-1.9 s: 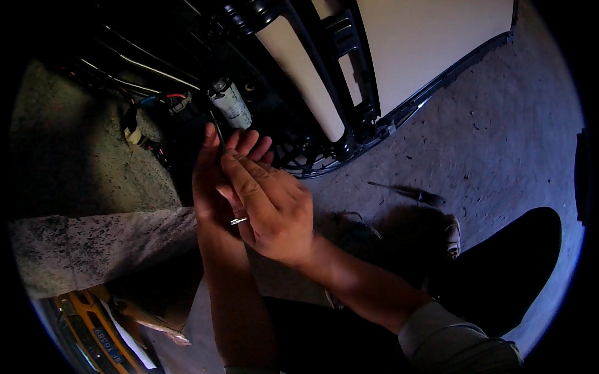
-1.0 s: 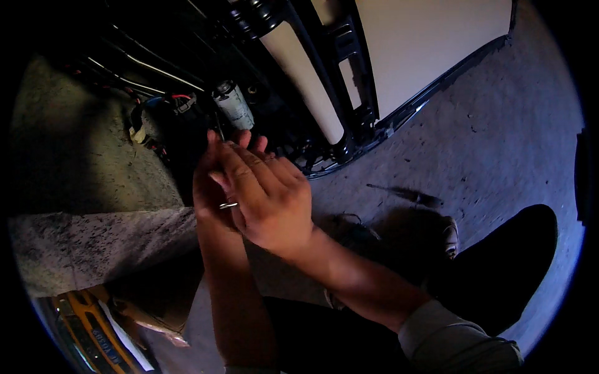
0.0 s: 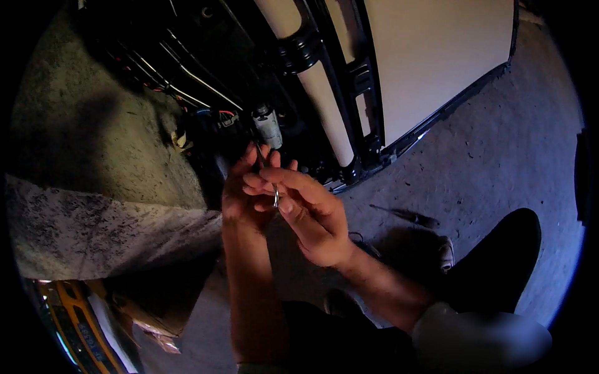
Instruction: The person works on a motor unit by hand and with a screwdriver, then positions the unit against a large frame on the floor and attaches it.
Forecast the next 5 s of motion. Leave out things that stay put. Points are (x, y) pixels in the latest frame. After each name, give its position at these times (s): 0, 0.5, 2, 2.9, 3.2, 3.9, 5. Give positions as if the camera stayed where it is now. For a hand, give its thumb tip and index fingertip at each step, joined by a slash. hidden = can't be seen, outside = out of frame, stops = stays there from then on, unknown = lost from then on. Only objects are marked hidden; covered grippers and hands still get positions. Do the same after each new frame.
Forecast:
L-shaped metal hex key: (266, 168) (261, 161) (248, 166) (258, 165) (253, 167) (258, 172) (260, 168)
left hand: (248, 148)/(256, 147) (252, 155)/(267, 151) (261, 155)/(216, 128) (264, 155)/(231, 123) (264, 152)/(228, 128) (270, 150)/(237, 123) (267, 150)/(237, 130)
right hand: (284, 204)/(269, 173) (268, 203)/(261, 185) (252, 222)/(247, 202) (273, 202)/(250, 184) (252, 224)/(248, 190) (267, 215)/(255, 190) (258, 201)/(255, 185)

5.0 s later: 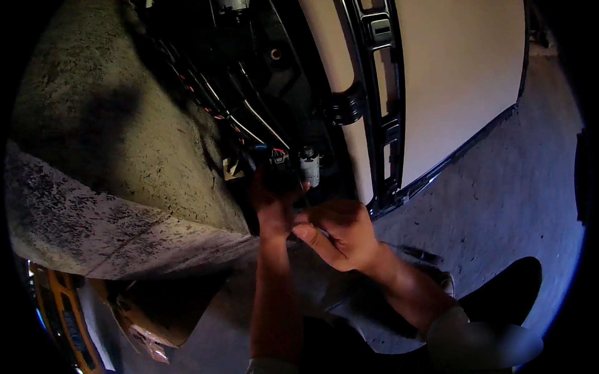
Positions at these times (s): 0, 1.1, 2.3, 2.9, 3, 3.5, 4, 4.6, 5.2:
L-shaped metal hex key: (306, 201) (305, 229) (315, 219) (304, 195) (302, 201) (307, 230) (314, 223) (303, 222) (314, 195)
left hand: (302, 183)/(273, 159) (302, 185)/(273, 157) (284, 188)/(265, 164) (293, 192)/(280, 175) (295, 197)/(289, 184) (300, 190)/(287, 176) (294, 186)/(277, 169) (287, 196)/(275, 178) (275, 207)/(279, 188)
right hand: (302, 230)/(299, 215) (311, 241)/(292, 215) (322, 226)/(296, 206) (299, 233)/(301, 217) (298, 239)/(294, 221) (308, 248)/(295, 227) (302, 236)/(302, 215) (310, 225)/(283, 213) (326, 215)/(306, 198)

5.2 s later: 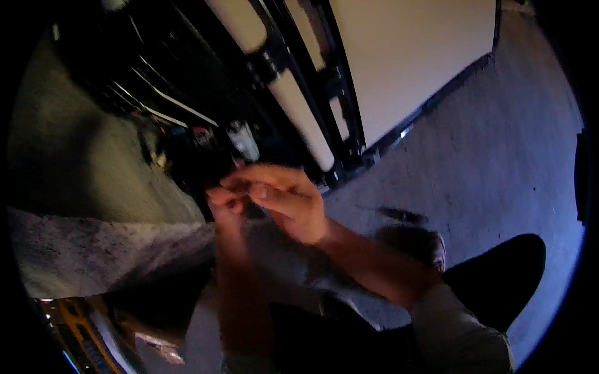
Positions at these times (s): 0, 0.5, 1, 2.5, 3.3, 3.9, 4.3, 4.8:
L-shaped metal hex key: (238, 174) (322, 156) (401, 140) (349, 188) (322, 222) (315, 221) (313, 211) (284, 209)
left hand: (227, 190)/(228, 169) (238, 169)/(216, 159) (324, 240)/(314, 235) (330, 232)/(324, 233) (322, 235)/(313, 232) (315, 230)/(309, 230) (313, 237)/(307, 231) (251, 216)/(247, 205)
right hand: (254, 194)/(231, 179) (320, 217)/(301, 196) (426, 152)/(405, 145) (352, 199)/(349, 197) (329, 238)/(325, 234) (321, 241)/(318, 233) (315, 229)/(312, 224) (310, 238)/(299, 223)

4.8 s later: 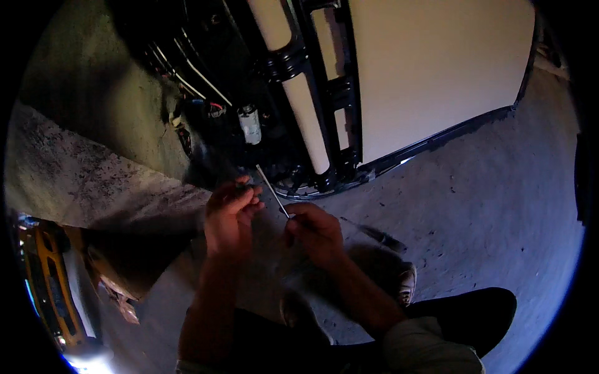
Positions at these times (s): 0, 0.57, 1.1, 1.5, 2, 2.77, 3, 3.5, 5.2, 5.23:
L-shaped metal hex key: (275, 195) (290, 208) (281, 203) (272, 195) (266, 197) (266, 202) (258, 198) (265, 196) (259, 203) (260, 203)
left hand: (245, 191)/(244, 181) (258, 180)/(265, 181) (272, 168)/(276, 168) (264, 160)/(269, 159) (262, 161)/(269, 157) (258, 171)/(264, 165) (251, 166)/(271, 165) (268, 178)/(269, 168) (259, 171)/(264, 172) (259, 170)/(264, 171)
right hand: (291, 227)/(285, 211) (300, 226)/(295, 216) (284, 219)/(284, 215) (275, 208)/(278, 207) (274, 193)/(265, 199) (268, 215)/(261, 205) (267, 219)/(259, 200) (265, 222)/(264, 209) stops

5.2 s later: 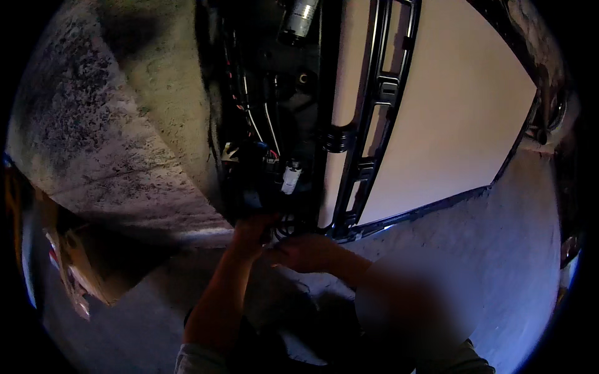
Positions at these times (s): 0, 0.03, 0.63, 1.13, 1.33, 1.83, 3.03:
left hand: (275, 214)/(278, 216) (275, 213)/(278, 215) (279, 216)/(277, 217) (275, 214)/(274, 217) (277, 213)/(274, 220) (271, 218)/(273, 216) (271, 230)/(271, 218)
right hand: (278, 261)/(271, 254) (277, 260)/(272, 253) (278, 250)/(273, 234) (275, 255)/(270, 244) (273, 252)/(276, 245) (279, 243)/(266, 241) (273, 253)/(260, 240)

